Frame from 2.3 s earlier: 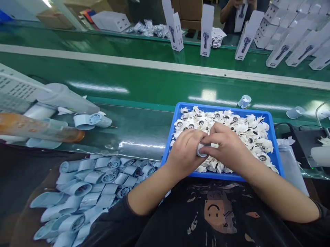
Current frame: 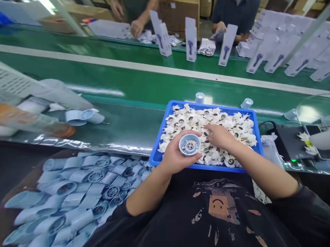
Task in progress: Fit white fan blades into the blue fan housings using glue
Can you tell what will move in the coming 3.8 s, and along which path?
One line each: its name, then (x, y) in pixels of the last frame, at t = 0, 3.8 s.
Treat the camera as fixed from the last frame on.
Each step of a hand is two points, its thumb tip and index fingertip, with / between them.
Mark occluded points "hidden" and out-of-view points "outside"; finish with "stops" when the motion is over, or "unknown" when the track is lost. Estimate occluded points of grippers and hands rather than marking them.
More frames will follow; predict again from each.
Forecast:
white glue dispenser with green cap: (322, 141) outside
light blue fan housing: (190, 145) (204, 99)
left hand: (202, 154)/(196, 134) (189, 161)/(190, 144)
right hand: (210, 135)/(205, 126) outside/(316, 123)

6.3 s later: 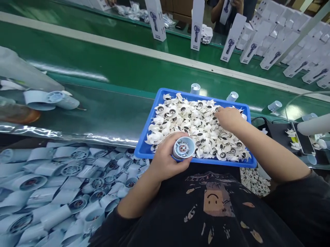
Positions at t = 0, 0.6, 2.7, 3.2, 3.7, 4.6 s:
white glue dispenser with green cap: (316, 126) (316, 126) hidden hidden hidden (323, 119)
light blue fan housing: (184, 148) (193, 149) (171, 86) stops
light blue fan housing: hidden hidden hidden (108, 158) (213, 152) (235, 164)
left hand: (189, 156)/(188, 137) (206, 158)/(200, 141) (104, 155)/(104, 155) (119, 158)/(102, 154) (225, 165)/(222, 140) (249, 170)/(242, 159)

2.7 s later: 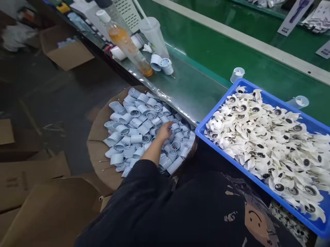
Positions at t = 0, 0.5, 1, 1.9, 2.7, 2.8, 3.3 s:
light blue fan housing: hidden (171, 121) (286, 186) (323, 229) (239, 134) (240, 136) (245, 143)
left hand: (170, 118)/(169, 118) (176, 125)/(169, 116) (293, 211)/(313, 182) outside (252, 145)/(246, 124) (252, 147)/(247, 125) (251, 153)/(255, 132)

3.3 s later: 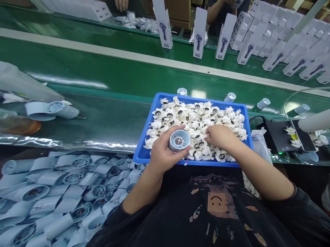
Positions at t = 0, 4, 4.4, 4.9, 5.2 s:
white glue dispenser with green cap: (316, 121) (329, 138) outside (325, 129) (310, 132)
light blue fan housing: (179, 141) (175, 90) stops
light blue fan housing: hidden (223, 170) (236, 170) (230, 161) (177, 142)
left hand: (188, 145)/(182, 128) (237, 176)/(233, 158) (251, 175)/(244, 165) (239, 170)/(235, 151) (186, 147)/(179, 131)

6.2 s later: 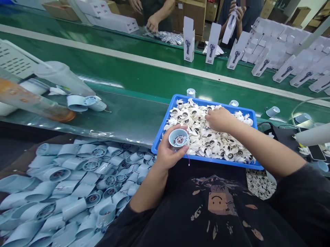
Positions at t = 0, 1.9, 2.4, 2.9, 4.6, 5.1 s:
light blue fan housing: (179, 139) (161, 116) stops
light blue fan housing: hidden hidden (97, 164) (177, 144) (175, 144) (185, 145)
left hand: (188, 147)/(181, 128) (135, 151)/(131, 150) (105, 159)/(94, 158) (192, 147)/(194, 132) (193, 148)/(185, 131) (195, 150)/(191, 133)

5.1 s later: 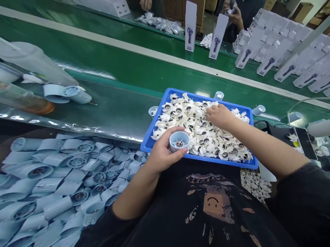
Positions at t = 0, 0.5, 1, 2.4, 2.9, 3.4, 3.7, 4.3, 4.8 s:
white glue dispenser with green cap: (320, 128) (320, 128) (320, 128) (320, 128) (320, 128) (302, 113) (310, 122) (305, 133) (306, 136)
light blue fan housing: (179, 142) (186, 144) (194, 160) (196, 91) stops
light blue fan housing: hidden hidden hidden hidden (104, 155) (218, 151) (232, 161) (205, 140) (181, 128)
left hand: (188, 149)/(184, 130) (190, 155)/(186, 130) (202, 156)/(206, 142) (126, 154)/(121, 153) (108, 152)/(102, 151) (221, 158)/(227, 140) (246, 165)/(238, 155) (212, 151)/(213, 125) (191, 136)/(182, 116)
right hand: (214, 118)/(211, 123) (207, 131)/(201, 129) (196, 154)/(195, 155) unknown

